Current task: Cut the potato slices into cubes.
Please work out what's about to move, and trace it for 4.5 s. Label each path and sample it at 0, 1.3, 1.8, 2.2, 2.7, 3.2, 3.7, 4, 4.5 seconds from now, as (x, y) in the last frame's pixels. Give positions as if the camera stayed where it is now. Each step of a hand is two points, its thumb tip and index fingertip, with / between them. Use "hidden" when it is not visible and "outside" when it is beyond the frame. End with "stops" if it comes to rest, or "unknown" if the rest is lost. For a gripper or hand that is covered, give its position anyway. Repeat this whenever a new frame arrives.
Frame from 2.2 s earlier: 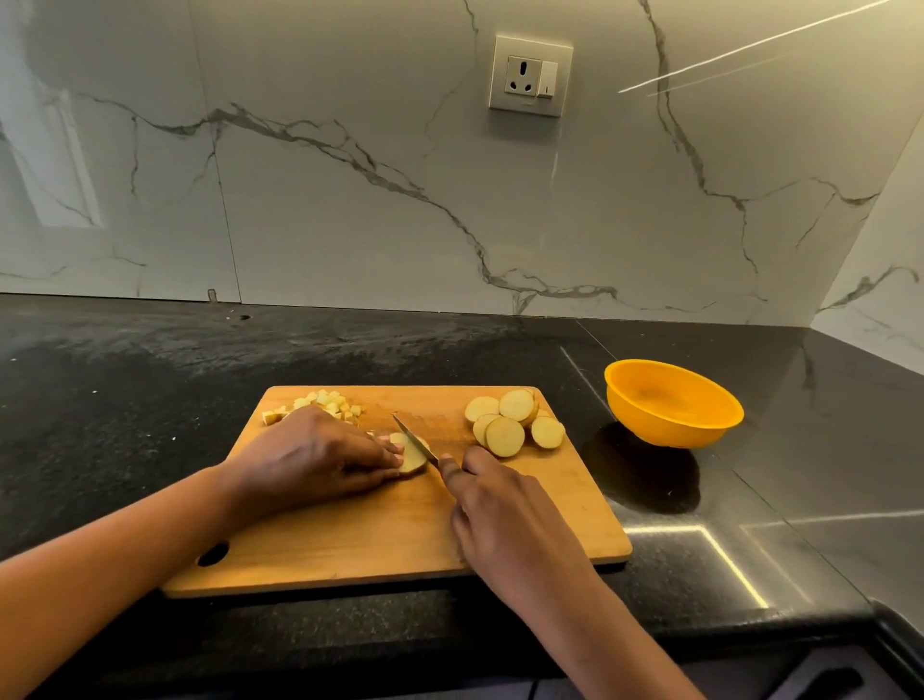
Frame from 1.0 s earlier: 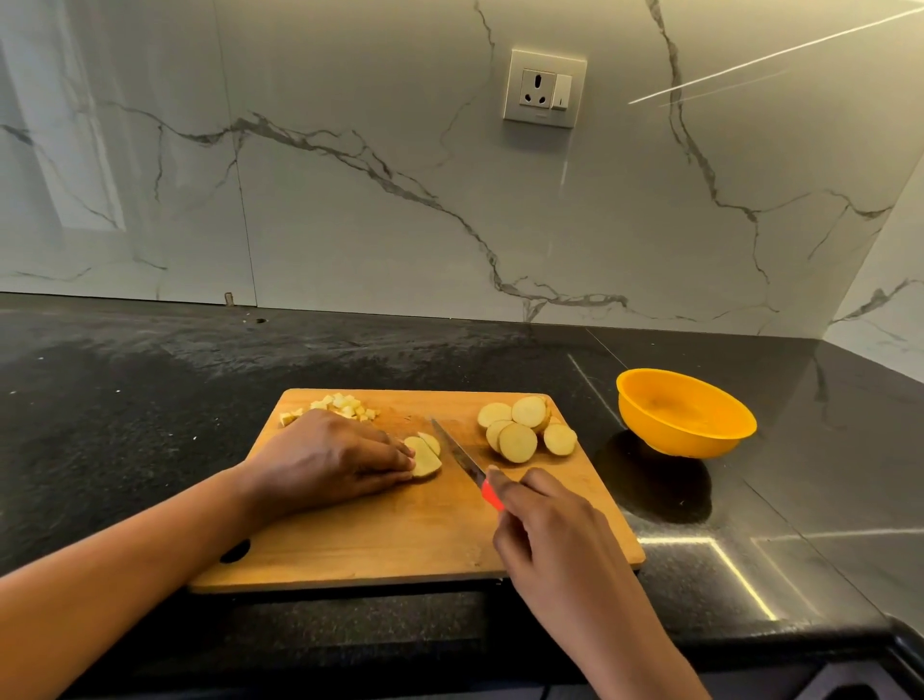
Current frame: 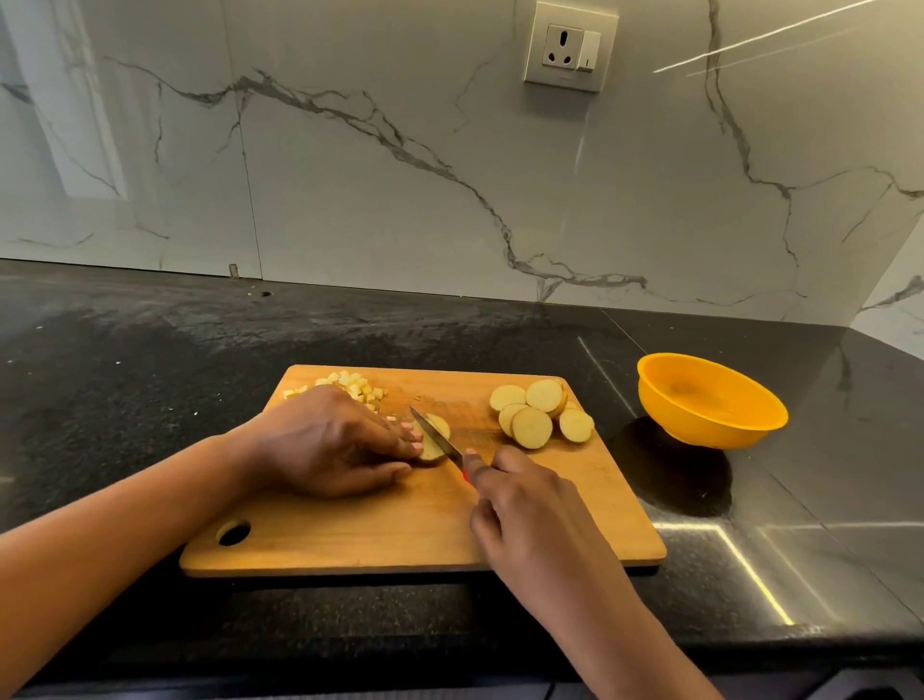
red-handled knife: (461, 463) (467, 478) (479, 506) (494, 506) (465, 488) (479, 528) (541, 377) (526, 358) (523, 372)
larger potato slice: (430, 437) (434, 443) (439, 446) (436, 447) (437, 446) (440, 450) (443, 451) (442, 441) (432, 437)
left hand: (411, 464)/(427, 451) (401, 482)/(424, 455) (402, 484)/(419, 459) (393, 467)/(412, 449) (395, 486)/(414, 465) (401, 478)/(415, 463) (430, 444)/(445, 380) (481, 464)/(488, 404) (439, 474)/(476, 406)
right hand: (455, 472)/(442, 405) (464, 489)/(442, 424) (470, 517)/(453, 438) (495, 510)/(473, 442) (461, 495)/(442, 428) (475, 538)/(454, 455) (547, 402)/(548, 347) (529, 378)/(538, 335) (528, 390)/(535, 347)

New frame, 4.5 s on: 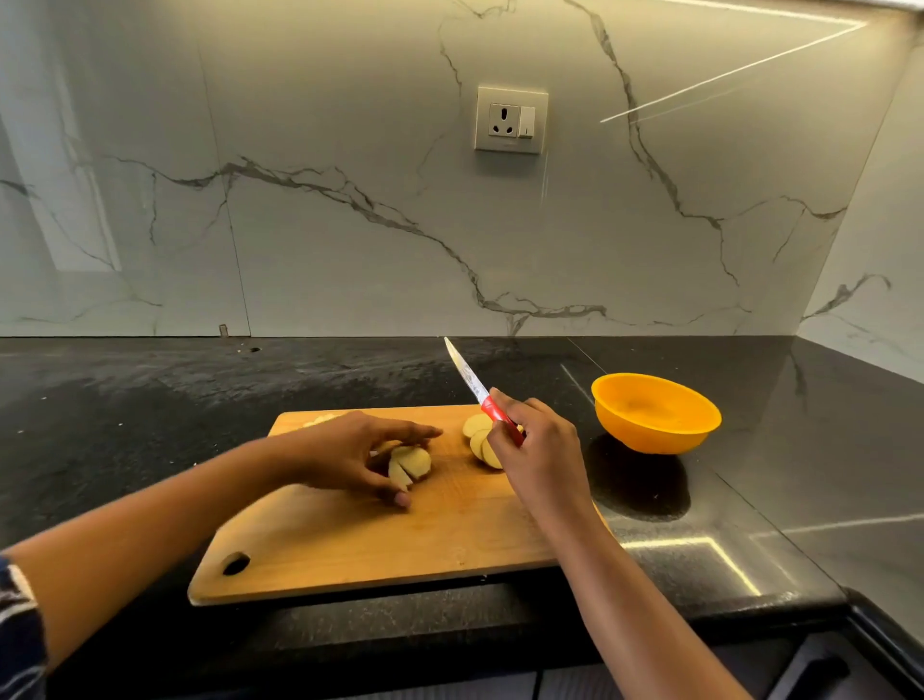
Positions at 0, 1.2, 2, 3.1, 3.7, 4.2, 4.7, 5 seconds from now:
red-handled knife: (485, 400) (467, 488) (452, 482) (465, 480) (458, 486) (476, 473) (456, 486) (445, 485)
left hand: (416, 497)/(447, 434) (413, 495)/(405, 424) (442, 467)/(430, 426) (397, 451)/(399, 410) (411, 512)/(398, 433) (403, 503)/(399, 420) (371, 519)/(423, 451) (368, 523)/(420, 455)
right hand: (490, 416)/(494, 378) (460, 482)/(456, 436) (442, 488)/(443, 447) (457, 479)/(460, 436) (451, 486)/(452, 442) (473, 473)/(473, 425) (451, 487)/(451, 431) (439, 488)/(441, 431)

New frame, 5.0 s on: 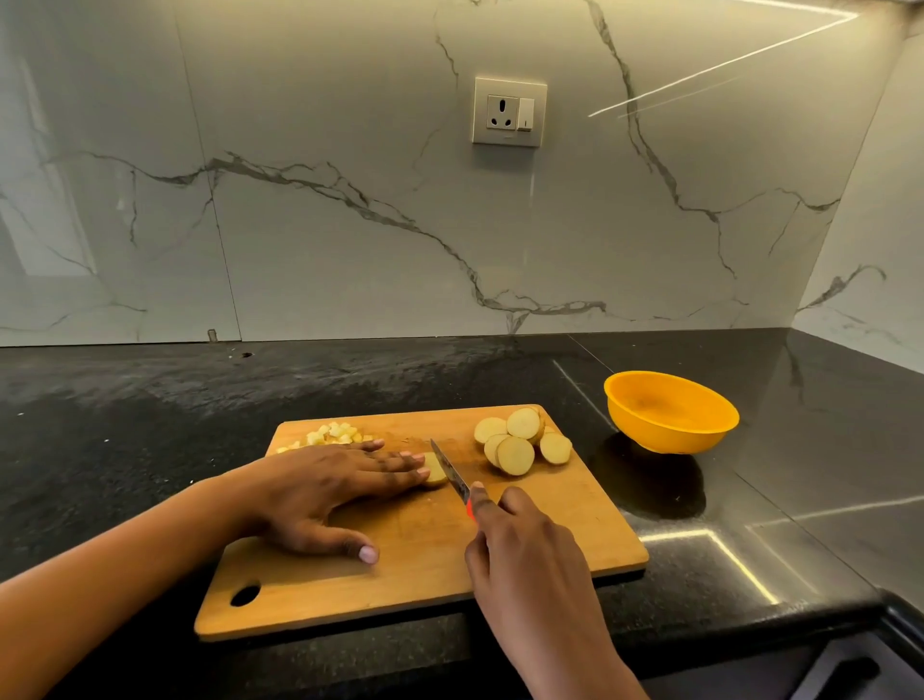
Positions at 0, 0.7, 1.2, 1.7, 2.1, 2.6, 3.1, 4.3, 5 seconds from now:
red-handled knife: (468, 498) (472, 516) (478, 494) (454, 496) (438, 479) (463, 517) (440, 501) (430, 504) (438, 520)
left hand: (387, 542)/(435, 465) (386, 550)/(434, 466) (379, 555)/(443, 481) (383, 551)/(434, 472) (382, 555)/(433, 471) (376, 545)/(419, 469) (373, 544)/(419, 470) (372, 529)/(408, 468) (376, 499)/(394, 478)
right hand: (462, 502)/(459, 440) (465, 528)/(462, 461) (472, 494)/(468, 439) (444, 503)/(443, 441) (427, 511)/(423, 476) (455, 519)/(451, 453) (429, 507)/(426, 445) (418, 507)/(414, 449) (443, 529)/(424, 460)

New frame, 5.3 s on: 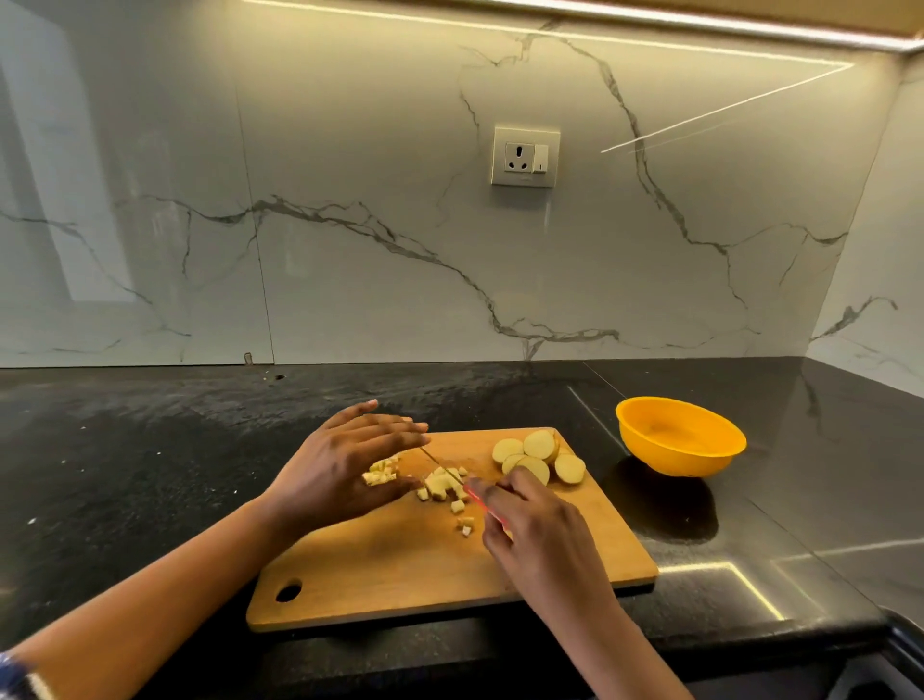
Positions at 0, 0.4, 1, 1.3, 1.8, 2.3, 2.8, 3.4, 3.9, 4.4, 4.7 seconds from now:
red-handled knife: (465, 488) (510, 435) (513, 436) (516, 436) (516, 435) (522, 434) (524, 440) (568, 371) (567, 390) (545, 400) (528, 418)
larger potato slice: (445, 485) (450, 489) (417, 479) (424, 478) (412, 477) (401, 475) hidden hidden hidden hidden hidden
round potato slice: (531, 471) (531, 471) (531, 471) (531, 471) (531, 471) (531, 471) (531, 471) (531, 471) (534, 474) (434, 473) (436, 487)
left hand: (422, 477)/(430, 437) (481, 529)/(495, 460) (400, 447)/(426, 428) (439, 482)/(457, 474) (437, 466)/(454, 449) (428, 444)/(422, 435) (428, 465)/(432, 444) (504, 472)/(504, 436) (542, 483)/(541, 443) (443, 462)/(448, 455) (421, 475)/(419, 452)
right hand: (470, 550)/(455, 491) (519, 450)/(526, 432) (523, 451)/(532, 429) (526, 450)/(535, 431) (528, 453)/(534, 435) (531, 449)/(538, 431) (536, 455)/(542, 438) (575, 393)/(578, 385) (574, 406)/(580, 397) (556, 417)/(561, 404) (535, 432)/(538, 409)

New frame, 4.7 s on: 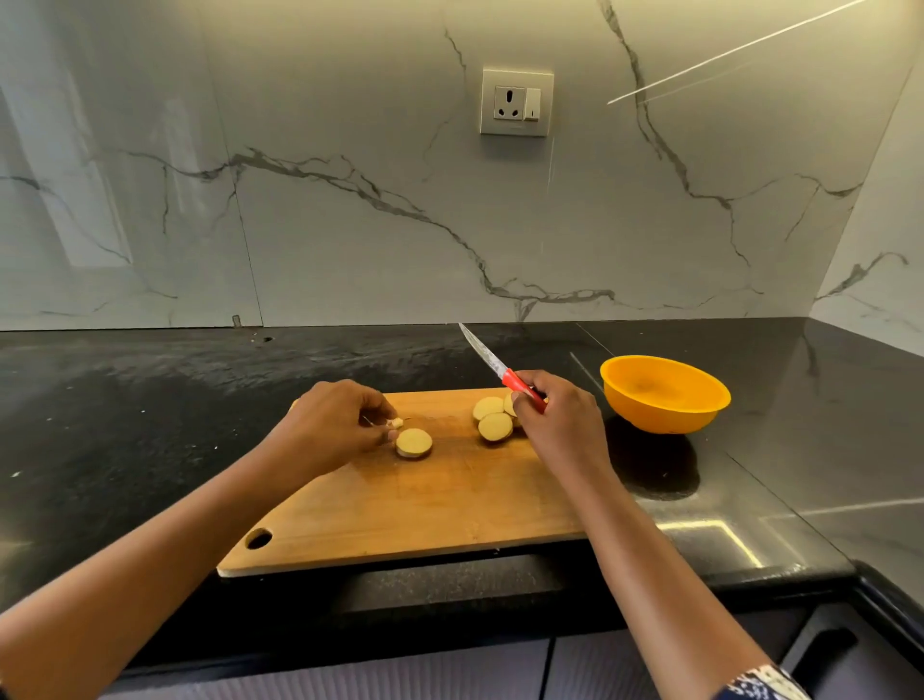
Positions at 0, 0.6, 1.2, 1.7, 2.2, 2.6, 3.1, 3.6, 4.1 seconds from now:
red-handled knife: (507, 375) (501, 401) (474, 452) (459, 444) (480, 473) (481, 471) (477, 436) (489, 423) (496, 423)
round potato slice: (413, 443) (429, 434) stops
left hand: (397, 431)/(397, 409) (433, 438)/(433, 402) (402, 466)/(433, 435) (402, 474)/(433, 434) (406, 472)/(434, 434) (401, 464)/(428, 432) (401, 467)/(429, 432) (424, 451)/(448, 425) (449, 445)/(467, 413)
right hand: (513, 388)/(518, 365) (508, 413)/(501, 371) (474, 458)/(461, 406) (452, 448)/(441, 397) (482, 474)/(463, 419) (483, 467)/(465, 415) (475, 470)/(462, 419) (489, 429)/(488, 381) (494, 433)/(494, 385)

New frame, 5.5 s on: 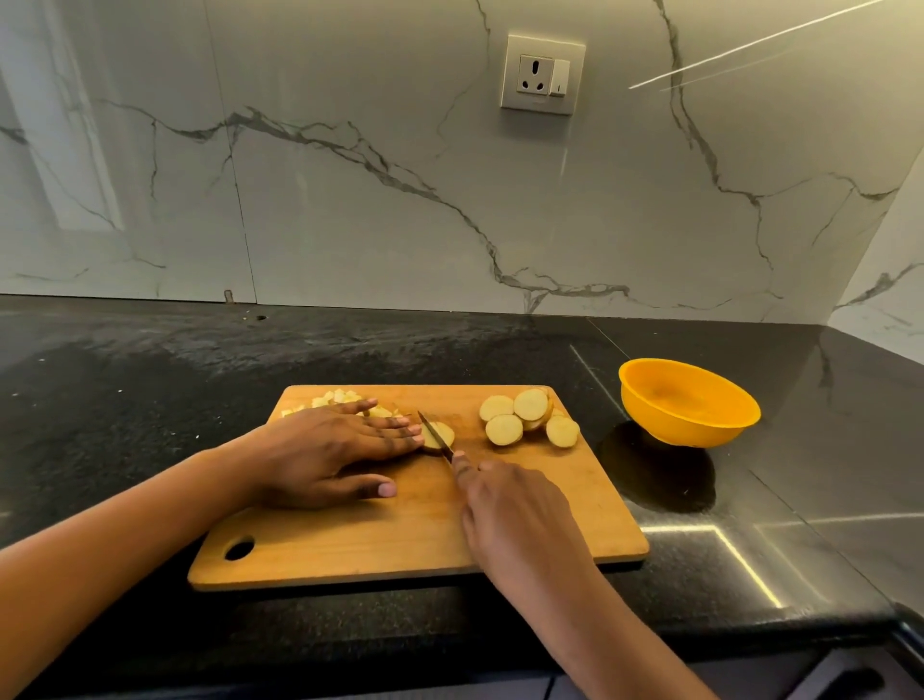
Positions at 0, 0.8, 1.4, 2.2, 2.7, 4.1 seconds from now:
red-handled knife: (453, 459) (458, 469) (470, 500) (547, 406) (515, 405) (575, 386)
left hand: (396, 482)/(431, 433) (392, 480)/(428, 436) (393, 479)/(431, 439) (480, 461)/(478, 395) (456, 439)/(468, 419) (443, 451)/(454, 429)
right hand: (452, 478)/(443, 412) (455, 471)/(444, 410) (468, 513)/(455, 440) (556, 415)/(560, 372) (520, 416)/(525, 375) (580, 399)/(595, 370)

